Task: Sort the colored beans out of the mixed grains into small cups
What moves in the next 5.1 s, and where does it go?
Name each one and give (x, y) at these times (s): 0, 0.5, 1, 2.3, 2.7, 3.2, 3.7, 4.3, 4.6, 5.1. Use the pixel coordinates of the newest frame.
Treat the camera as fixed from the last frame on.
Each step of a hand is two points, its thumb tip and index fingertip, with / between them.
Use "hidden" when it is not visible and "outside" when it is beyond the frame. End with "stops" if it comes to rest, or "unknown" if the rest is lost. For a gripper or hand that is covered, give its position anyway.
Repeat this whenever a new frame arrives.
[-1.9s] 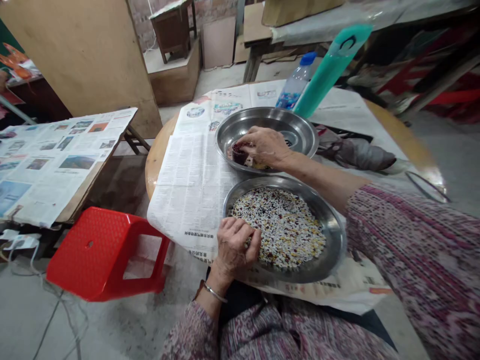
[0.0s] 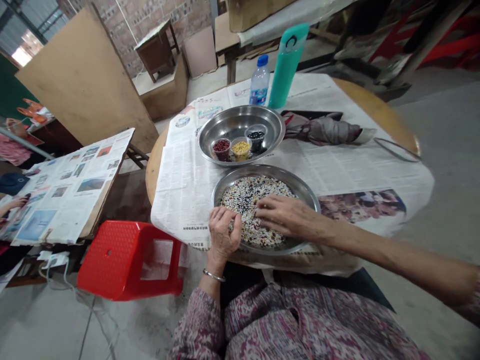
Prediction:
right hand: (261, 219)/(256, 219) (246, 221)/(240, 222) (259, 195)/(253, 199) (250, 228)/(243, 229) (261, 197)/(253, 198) (251, 223)/(243, 224) (240, 194)/(238, 192) (263, 235)/(260, 240) (255, 205)/(252, 201) (261, 224)/(258, 229)

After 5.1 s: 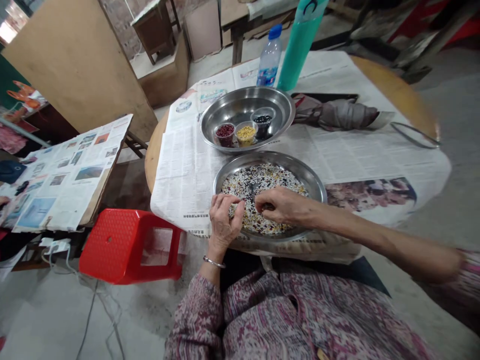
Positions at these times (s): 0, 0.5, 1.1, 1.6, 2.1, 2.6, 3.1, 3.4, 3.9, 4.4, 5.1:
left hand: (241, 202)/(242, 206) (241, 202)/(242, 206) (242, 202)/(242, 206) (240, 202)/(242, 206) (240, 202)/(242, 206) (240, 202)/(242, 205) (240, 201)/(242, 205) (240, 201)/(241, 206) (240, 201)/(241, 205) (230, 201)/(230, 194) (233, 201)/(236, 198)
right hand: (262, 212)/(259, 217) (258, 189)/(251, 190) (257, 203)/(253, 209) (263, 183)/(259, 179) (251, 221)/(241, 224) (253, 192)/(247, 189) (271, 213)/(266, 216) (265, 187)/(262, 189) (241, 196)/(240, 199) unknown

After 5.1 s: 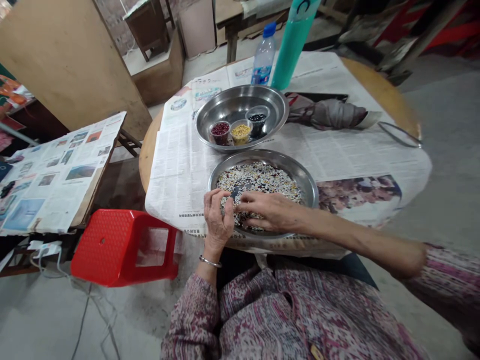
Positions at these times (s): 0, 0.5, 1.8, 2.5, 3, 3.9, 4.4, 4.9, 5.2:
right hand: (245, 215)/(237, 212) (227, 188)/(223, 186) (247, 201)/(243, 200) (263, 190)/(261, 187) (234, 201)/(230, 204) (241, 126)/(237, 129) (238, 130)/(234, 133) (268, 217)/(269, 224) (245, 183)/(240, 184)

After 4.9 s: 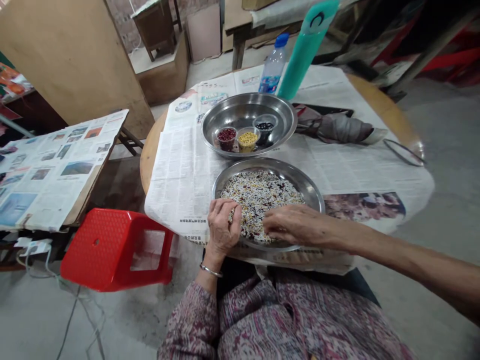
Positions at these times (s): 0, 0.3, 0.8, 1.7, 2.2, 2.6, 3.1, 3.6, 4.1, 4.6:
black bean: hidden hidden hidden hidden hidden hidden hidden (264, 194) (266, 119) (257, 128)
left hand: (239, 206)/(242, 209) (235, 206)/(239, 205) (235, 205)/(235, 201) (235, 206)/(238, 204) (235, 206)/(238, 205) (235, 206)/(238, 205) stops
right hand: (272, 226)/(272, 233) (250, 190)/(244, 190) (265, 191)/(257, 193) (261, 186)/(258, 186) (243, 219)/(234, 223) (268, 202)/(263, 206) (258, 193)/(251, 193) (266, 196)/(264, 200) (270, 118)/(265, 120) (260, 127)/(257, 128)

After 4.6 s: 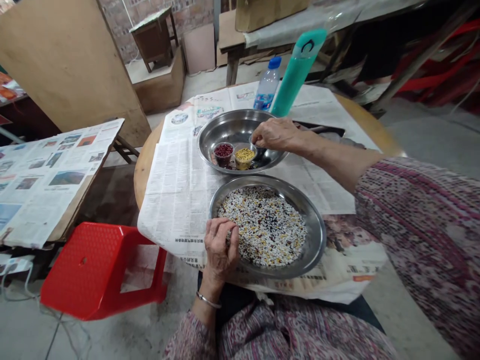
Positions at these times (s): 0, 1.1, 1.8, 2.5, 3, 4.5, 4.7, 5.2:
left hand: (234, 228)/(240, 229) (234, 228)/(238, 227) (246, 232)/(243, 221) (268, 225)/(278, 216) (270, 226)/(276, 214) (281, 236)/(286, 236) (292, 247)/(297, 248) (256, 213)/(249, 205)
right hand: (257, 143)/(253, 144) (262, 244)/(263, 254) (272, 229)/(260, 229) (295, 228)/(283, 224) (297, 229)/(288, 224) (301, 228)/(289, 224) stops

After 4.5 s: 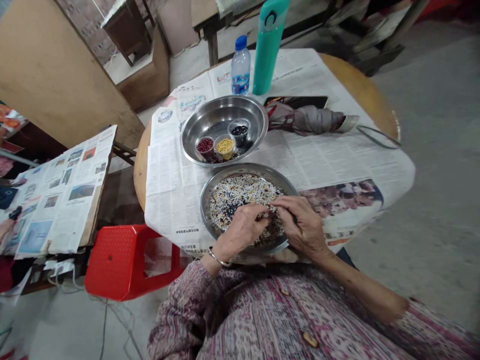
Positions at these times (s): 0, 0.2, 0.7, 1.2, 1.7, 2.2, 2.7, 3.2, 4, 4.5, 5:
left hand: (266, 217)/(272, 216) (276, 225)/(282, 225) (243, 200)/(237, 193) (257, 218)/(266, 220) (250, 221)/(256, 220) (254, 205)/(262, 205) (225, 208)/(229, 203) (248, 220)/(255, 219) (264, 204)/(273, 204) (256, 194)/(257, 194) (275, 229)/(280, 210)

